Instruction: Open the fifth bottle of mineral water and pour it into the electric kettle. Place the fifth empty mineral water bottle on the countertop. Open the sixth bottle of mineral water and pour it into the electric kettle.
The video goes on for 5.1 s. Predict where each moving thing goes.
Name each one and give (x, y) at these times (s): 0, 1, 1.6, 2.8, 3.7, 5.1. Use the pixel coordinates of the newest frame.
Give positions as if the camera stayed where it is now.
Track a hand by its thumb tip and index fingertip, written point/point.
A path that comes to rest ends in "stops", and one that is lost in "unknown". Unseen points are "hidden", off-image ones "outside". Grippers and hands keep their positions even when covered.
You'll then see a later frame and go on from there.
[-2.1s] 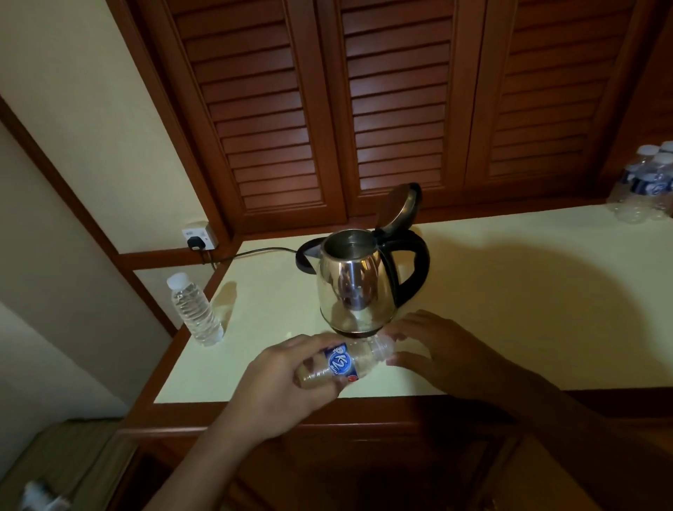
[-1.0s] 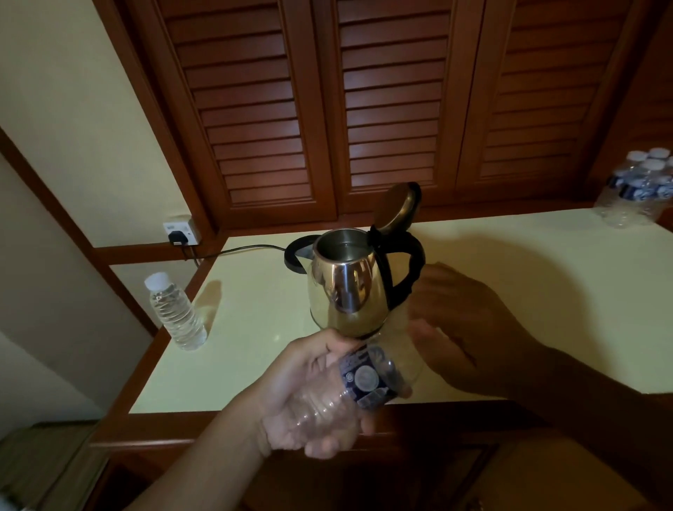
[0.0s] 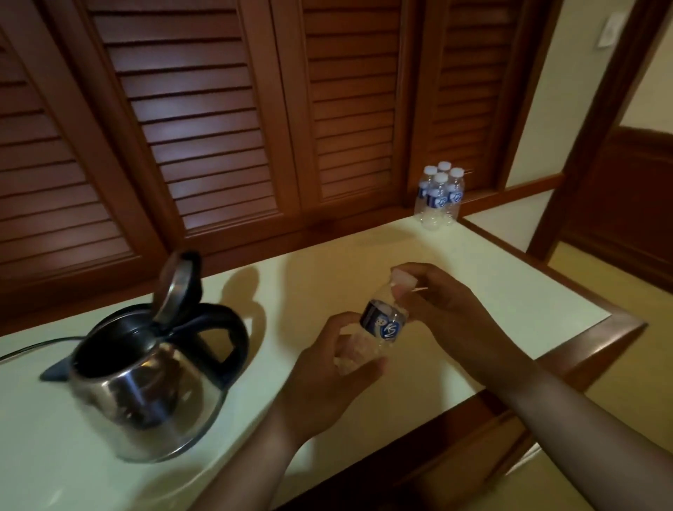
clear water bottle with blue label: (373, 331) (520, 180) (515, 170) hidden hidden (469, 224)
white plastic bottle cap: outside outside outside outside outside (47, 505)
left hand: (384, 358)/(364, 316) (486, 221)/(464, 215) (478, 214)/(459, 214) (354, 329)/(347, 297) outside outside
right hand: (401, 284)/(391, 272) (500, 216)/(487, 212) (490, 212)/(478, 207) (390, 315)/(368, 296) outside outside

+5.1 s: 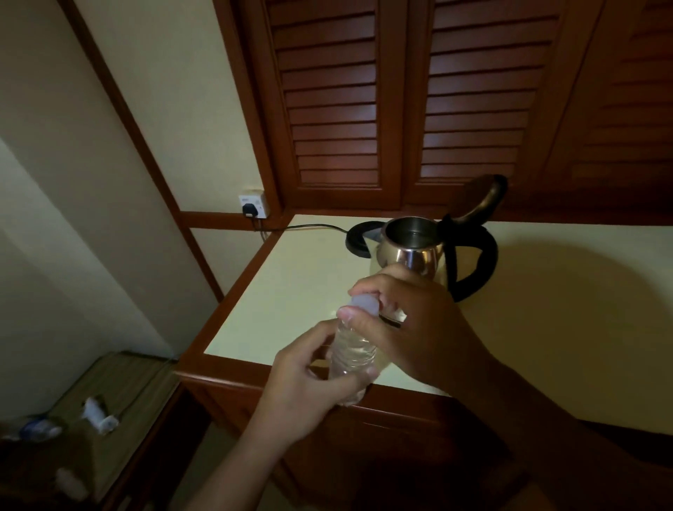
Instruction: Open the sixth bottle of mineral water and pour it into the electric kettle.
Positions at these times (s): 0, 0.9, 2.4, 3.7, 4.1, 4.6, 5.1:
clear unlabelled water bottle: (353, 353) (410, 353) (366, 236) (351, 211) (358, 206) (367, 201) (362, 294)
white plastic bottle cap: (364, 306) (420, 293) hidden (462, 342) stops
left hand: (371, 370)/(361, 330) (416, 373)/(429, 341) (384, 256)/(368, 228) (355, 230)/(367, 195) (341, 227)/(374, 189) (339, 222)/(381, 181) (378, 304)/(361, 268)
right hand: (344, 311)/(351, 290) (417, 303)/(407, 268) (451, 353)/(477, 321) (473, 353)/(464, 333) (469, 352)/(467, 333) (469, 349)/(468, 328) (465, 351)/(467, 337)

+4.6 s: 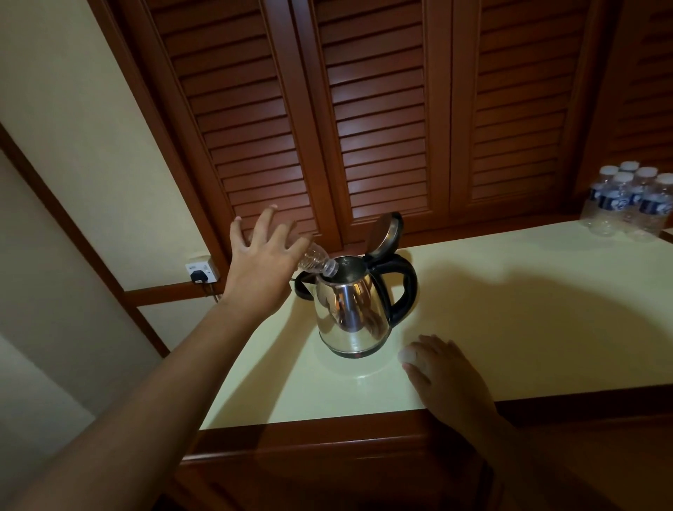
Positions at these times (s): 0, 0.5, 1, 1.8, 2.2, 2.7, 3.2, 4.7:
clear unlabelled water bottle: (300, 251) (307, 335) (356, 383) (364, 382) (353, 393) (358, 404) (410, 364) (635, 211)
white plastic bottle cap: (407, 356) (404, 355) (400, 366) (403, 354) (397, 353) (414, 365) hidden (638, 186)
left hand: (274, 274)/(303, 233) (317, 340)/(298, 311) (365, 398)/(355, 365) (354, 374)/(363, 367) (352, 369)/(371, 397) (374, 376)/(396, 431) (410, 349)/(412, 362) (651, 226)/(623, 216)
right hand: (410, 362)/(408, 343) (407, 365)/(407, 351) (400, 372)/(395, 357) (406, 361)/(397, 343) (411, 359)/(393, 336) (403, 346)/(424, 364) (445, 317)/(473, 354) (666, 220)/outside

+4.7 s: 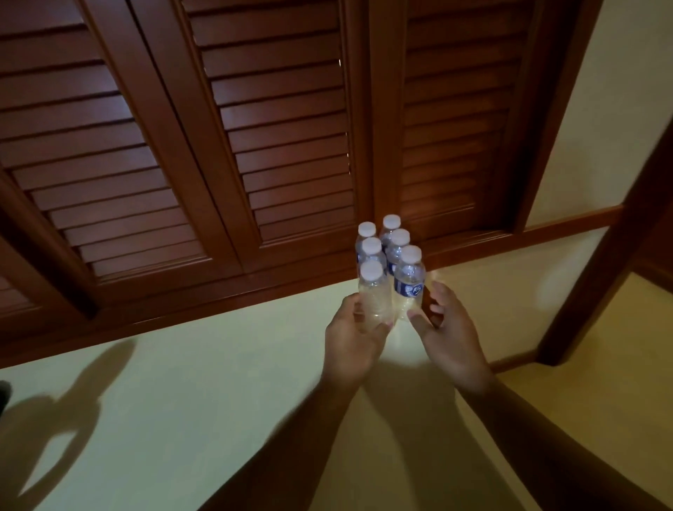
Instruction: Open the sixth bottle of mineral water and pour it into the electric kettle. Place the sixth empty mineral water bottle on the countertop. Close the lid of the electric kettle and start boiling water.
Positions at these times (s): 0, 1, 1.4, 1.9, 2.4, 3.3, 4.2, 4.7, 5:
left hand: (392, 319)/(371, 299) (371, 337)/(357, 316) (247, 414)/(249, 378) outside outside outside outside outside outside
right hand: (409, 311)/(428, 284) (406, 339)/(412, 319) (270, 410)/(265, 380) outside outside outside outside outside outside

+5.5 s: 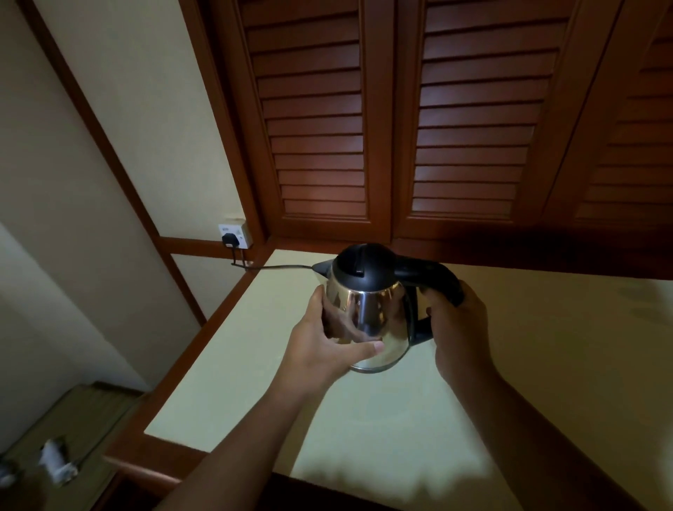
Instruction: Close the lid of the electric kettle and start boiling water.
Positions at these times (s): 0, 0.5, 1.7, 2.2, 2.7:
steel electric kettle with black handle: (366, 310) (350, 261) (353, 255) stops
left hand: (382, 351)/(344, 289) (357, 284)/(332, 237) (354, 274)/(336, 237) (349, 281)/(334, 236) (324, 304)/(325, 262)
right hand: (426, 288)/(428, 282) (394, 239)/(397, 232) (394, 232)/(396, 227) (394, 232)/(401, 216) (394, 243)/(399, 210)

